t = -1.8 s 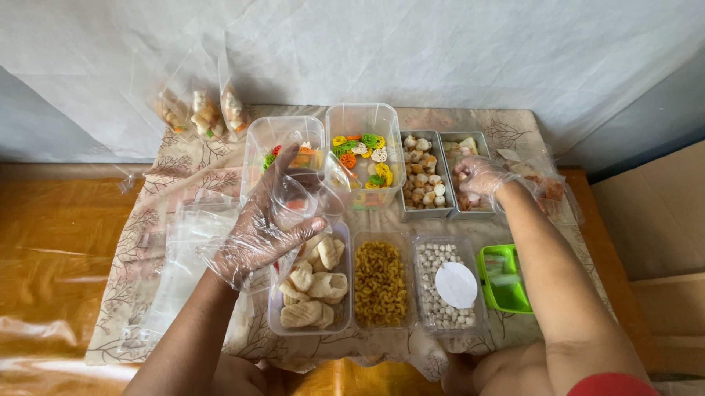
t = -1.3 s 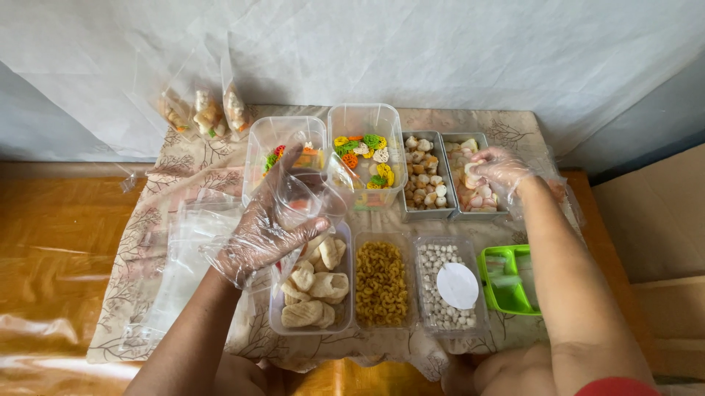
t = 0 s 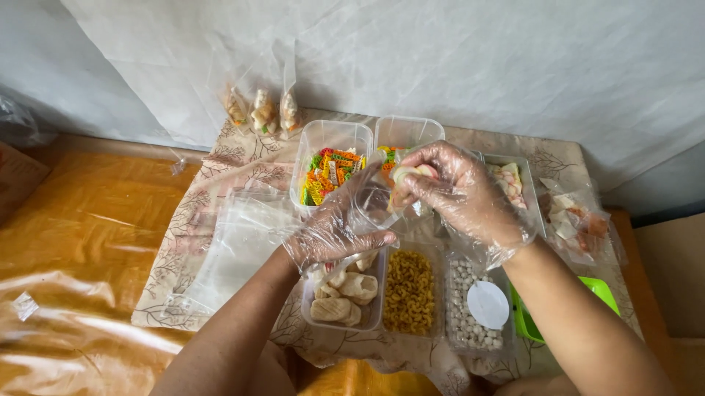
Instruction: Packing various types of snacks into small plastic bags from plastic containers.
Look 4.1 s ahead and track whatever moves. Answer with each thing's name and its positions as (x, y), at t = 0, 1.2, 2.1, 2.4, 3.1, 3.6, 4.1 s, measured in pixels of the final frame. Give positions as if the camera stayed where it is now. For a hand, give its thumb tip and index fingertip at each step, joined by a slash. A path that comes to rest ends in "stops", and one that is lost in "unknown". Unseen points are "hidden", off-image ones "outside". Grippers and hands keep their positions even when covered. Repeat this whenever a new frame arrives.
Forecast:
handful of pink-edged crackers: (410, 178) (404, 189) (404, 199) (401, 198) (402, 200) hidden hidden
left hand: (391, 243)/(380, 161) (397, 233)/(383, 162) (399, 237)/(388, 169) (397, 244)/(388, 171) (412, 234)/(388, 171) (405, 236)/(392, 167) (404, 242)/(391, 170)
right hand: (408, 183)/(405, 163) (404, 193)/(398, 176) (406, 189)/(400, 176) (406, 186)/(399, 176) (402, 184)/(395, 175) (407, 186)/(396, 177) (418, 189)/(404, 177)

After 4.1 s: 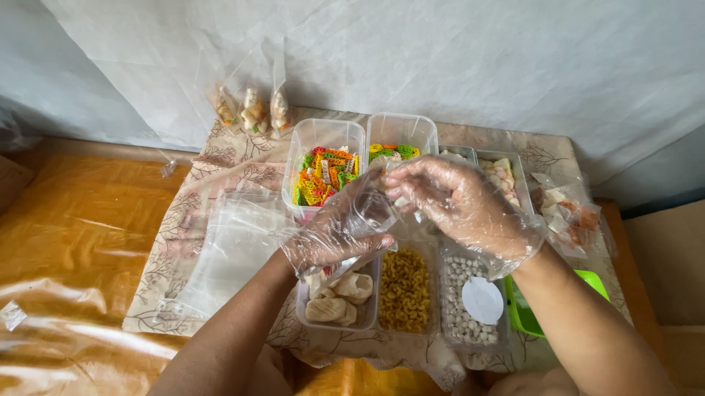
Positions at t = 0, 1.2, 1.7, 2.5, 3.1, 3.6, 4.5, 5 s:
few pale crackers: hidden hidden (509, 205) (432, 164) (393, 188) (392, 189) (393, 191) (390, 195)
left hand: (393, 240)/(379, 168) (370, 235)/(361, 158) (367, 235)/(353, 152) (374, 245)/(365, 168) (374, 245)/(369, 174) (379, 247)/(372, 178) (389, 242)/(381, 171) (392, 248)/(382, 173)
right hand: (405, 187)/(391, 175) (510, 213)/(507, 206) (507, 218)/(509, 210) (429, 174)/(422, 165) (389, 197)/(384, 192) (386, 197)/(380, 187) (388, 198)/(376, 183) (382, 199)/(375, 188)

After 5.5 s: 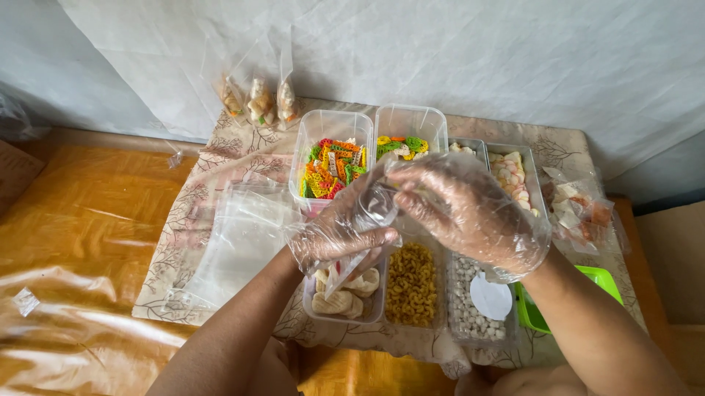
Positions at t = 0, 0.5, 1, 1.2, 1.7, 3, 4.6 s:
clear zip bag of mixed snacks: (369, 220) (353, 211) (359, 213) (361, 214) (370, 215) (357, 212) (340, 186)
left hand: (395, 239)/(387, 158) (369, 213)/(353, 138) (362, 214)/(349, 141) (373, 220)/(357, 148) (394, 236)/(384, 157) (350, 192)/(342, 128) (360, 199)/(323, 117)
right hand: (399, 194)/(392, 179) (521, 160)/(516, 162) (515, 220)/(518, 217) (520, 210)/(520, 209) (459, 149)/(455, 138) (596, 214)/(593, 213) (402, 220)/(413, 199)

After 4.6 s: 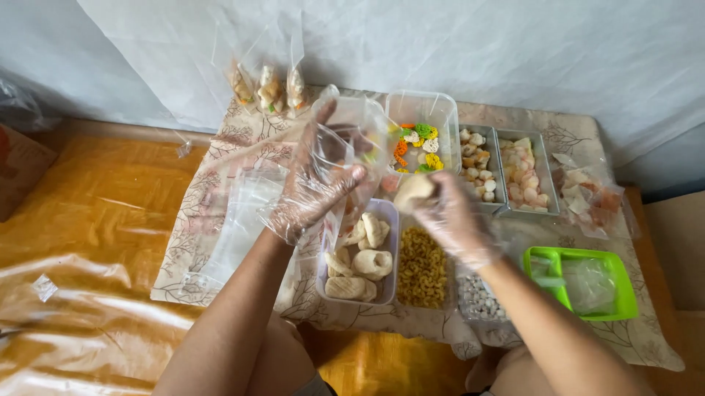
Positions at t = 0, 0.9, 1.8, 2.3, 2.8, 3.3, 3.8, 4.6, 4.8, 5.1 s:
clear zip bag of mixed snacks: (352, 165) (391, 185) (387, 171) (447, 166) (455, 228) (460, 159) (462, 159) (457, 147) (450, 157) (436, 172)
large beige oval snack piece: (414, 192) (395, 203) (394, 191) (425, 189) (438, 231) (426, 177) (428, 174) (425, 172) (429, 183) hidden
left hand: (374, 177)/(336, 95) (388, 167)/(373, 103) (385, 156)/(346, 90) (400, 155)/(418, 162) (397, 166)/(405, 191) (401, 154)/(404, 180) (400, 159)/(410, 181) (391, 166)/(399, 183) (391, 162)/(391, 148) (399, 167)/(399, 154)
right hand: (412, 200)/(424, 180) (439, 193)/(425, 195) (410, 200)/(394, 207) (425, 193)/(403, 185) (432, 193)/(417, 195) (439, 181)/(419, 183) (486, 160)/(450, 163) (482, 172)/(485, 164) (480, 175)/(481, 170) (469, 181)/(468, 179)

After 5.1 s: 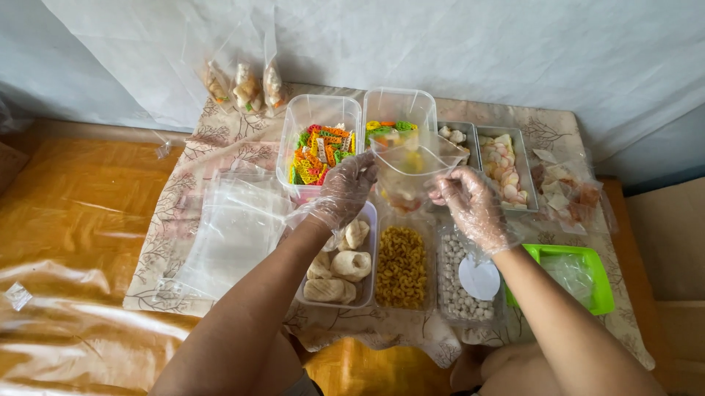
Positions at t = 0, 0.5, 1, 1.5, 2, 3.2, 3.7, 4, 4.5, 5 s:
clear zip bag of mixed snacks: (410, 171) (413, 172) (410, 184) (407, 185) (421, 193) (426, 191) (426, 191) (426, 191) (426, 191) (417, 188)
small clear seasoning packet: hidden hidden hidden hidden hidden hidden (575, 203) (576, 204) (576, 172) (455, 146)
left hand: (374, 166)/(375, 153) (381, 169)/(379, 162) (384, 181)/(384, 174) (387, 177)/(385, 171) (393, 180)/(393, 173) (376, 179)/(371, 166) (375, 181)/(369, 168) (375, 180)/(371, 168) (383, 174)/(382, 149) (398, 194)/(410, 171)
right hand: (445, 178)/(444, 177) (446, 176)/(449, 173) (426, 192)/(433, 188) (444, 186)/(444, 178) (467, 193)/(462, 184) (589, 211)/(595, 207) (573, 208)/(580, 198) (597, 204)/(592, 200) (589, 173)/(595, 165) (480, 153)/(483, 140)

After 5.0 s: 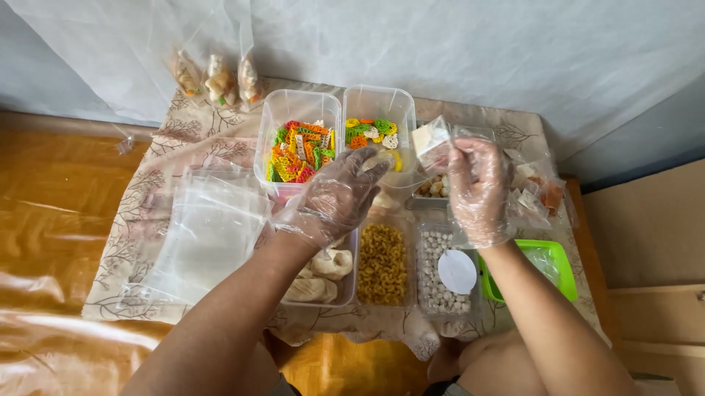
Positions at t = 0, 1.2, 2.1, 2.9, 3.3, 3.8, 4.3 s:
small clear seasoning packet: (433, 143) (408, 165) (400, 176) hidden hidden hidden hidden
left hand: (377, 190)/(388, 167) (380, 189)/(385, 168) (382, 190)/(385, 169) (382, 191)/(386, 169) (378, 188)/(381, 158) (368, 175)/(367, 169) (364, 174)/(363, 164)
right hand: (456, 150)/(460, 138) (430, 161)/(419, 154) (413, 177)/(417, 175) (404, 180)/(406, 170) (431, 165)/(428, 151) (428, 178)/(425, 172) (428, 180)/(424, 177)

